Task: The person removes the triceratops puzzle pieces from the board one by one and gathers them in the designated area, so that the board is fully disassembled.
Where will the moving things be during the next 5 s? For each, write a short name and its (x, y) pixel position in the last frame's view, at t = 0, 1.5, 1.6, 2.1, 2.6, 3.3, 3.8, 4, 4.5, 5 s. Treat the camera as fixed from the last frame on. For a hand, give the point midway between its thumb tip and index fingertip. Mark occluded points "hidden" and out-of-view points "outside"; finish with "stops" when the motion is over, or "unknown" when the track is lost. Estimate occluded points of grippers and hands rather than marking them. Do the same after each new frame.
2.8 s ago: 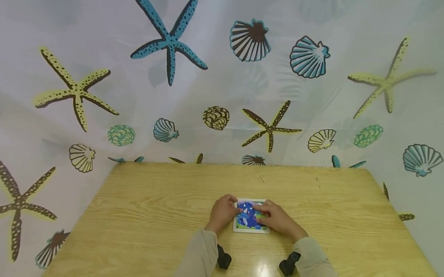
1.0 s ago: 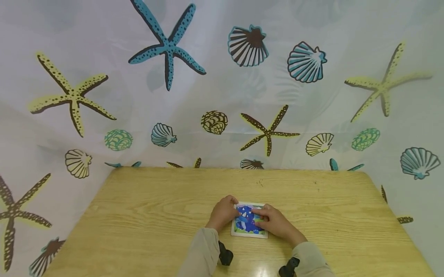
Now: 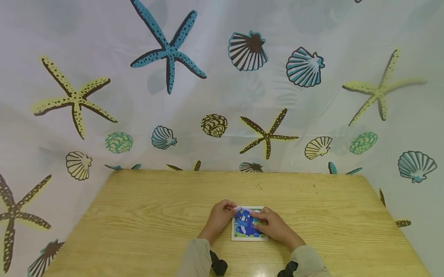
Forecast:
blue and lilac corner puzzle piece: (239, 212) (195, 212) stops
left hand: (224, 202) (184, 200) (184, 200) (184, 200) (186, 200) (214, 201) (227, 204) (228, 205) (230, 207) (230, 208)

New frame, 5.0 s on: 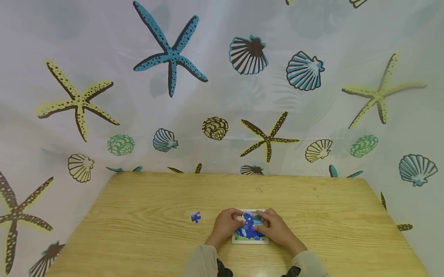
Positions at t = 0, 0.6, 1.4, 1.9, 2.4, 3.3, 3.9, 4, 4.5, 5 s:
dark blue edge puzzle piece: (248, 216) (248, 216) (248, 215) (248, 216) (247, 216) (242, 214) (223, 212) (220, 212) (211, 213) (209, 215)
left hand: (231, 210) (231, 211) (230, 211) (230, 208) (229, 207) (225, 204) (208, 203) (205, 203) (196, 204) (194, 205)

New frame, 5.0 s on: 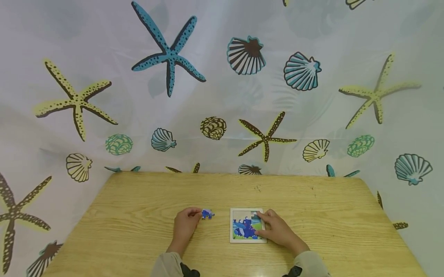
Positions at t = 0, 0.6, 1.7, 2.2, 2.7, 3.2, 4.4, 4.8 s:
left hand: (192, 205) (202, 201) (228, 206) (237, 207) (239, 209) (238, 210) (239, 205) (239, 206)

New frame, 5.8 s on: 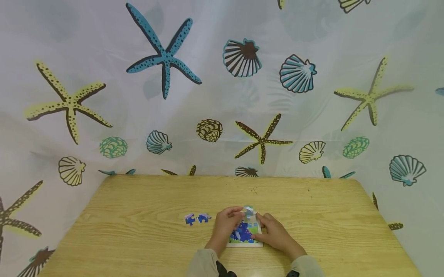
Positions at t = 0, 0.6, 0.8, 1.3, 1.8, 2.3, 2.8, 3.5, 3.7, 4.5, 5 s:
teal mountain corner puzzle piece: (248, 212) (226, 211) (220, 212) (217, 217) stops
left hand: (231, 203) (210, 203) (205, 204) (203, 209) (202, 208) (211, 209) (220, 212) (221, 217) stops

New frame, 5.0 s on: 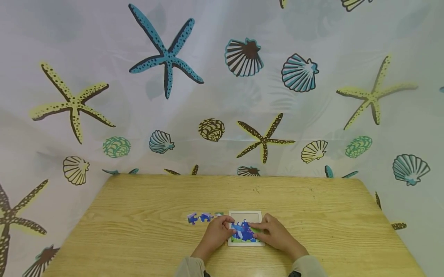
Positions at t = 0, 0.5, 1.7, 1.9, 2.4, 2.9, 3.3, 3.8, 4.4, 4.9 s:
light blue edge puzzle piece: (237, 227) (236, 227) (230, 225) (222, 227) (199, 230) (194, 232) stops
left hand: (223, 217) (223, 218) (214, 211) (208, 213) (188, 217) (183, 218) (181, 217) (181, 216) (202, 213) (222, 212)

